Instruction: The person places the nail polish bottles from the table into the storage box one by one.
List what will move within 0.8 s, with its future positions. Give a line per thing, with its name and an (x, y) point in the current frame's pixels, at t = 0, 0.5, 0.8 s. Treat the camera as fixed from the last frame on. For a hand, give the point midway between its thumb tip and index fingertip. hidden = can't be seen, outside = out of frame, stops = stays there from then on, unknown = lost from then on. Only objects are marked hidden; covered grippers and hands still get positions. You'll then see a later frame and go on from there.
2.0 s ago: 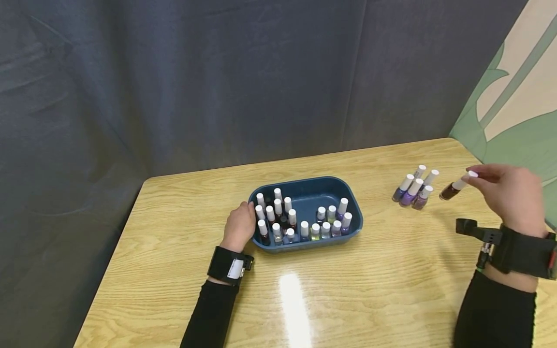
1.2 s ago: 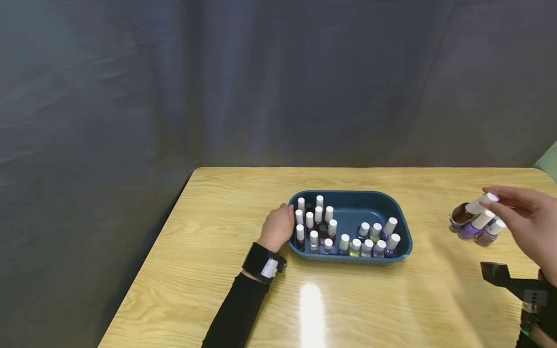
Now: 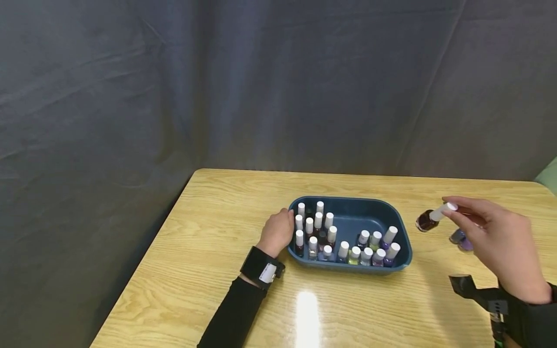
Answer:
dark red nail polish bottle: (434, 217) (409, 211) hidden
right hand: (456, 204) (423, 200) unknown

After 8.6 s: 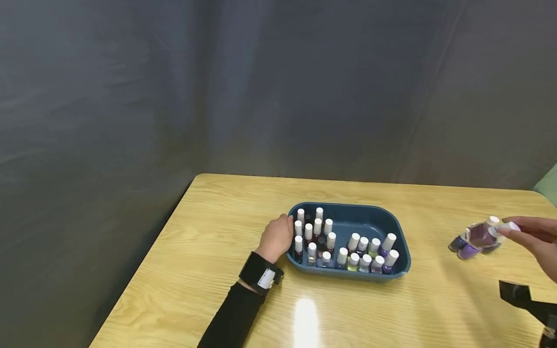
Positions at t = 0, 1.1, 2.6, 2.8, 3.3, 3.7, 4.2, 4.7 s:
mauve nail polish bottle: hidden (435, 226) (418, 227) (417, 227) (407, 225) (397, 222) (380, 222) (380, 211)

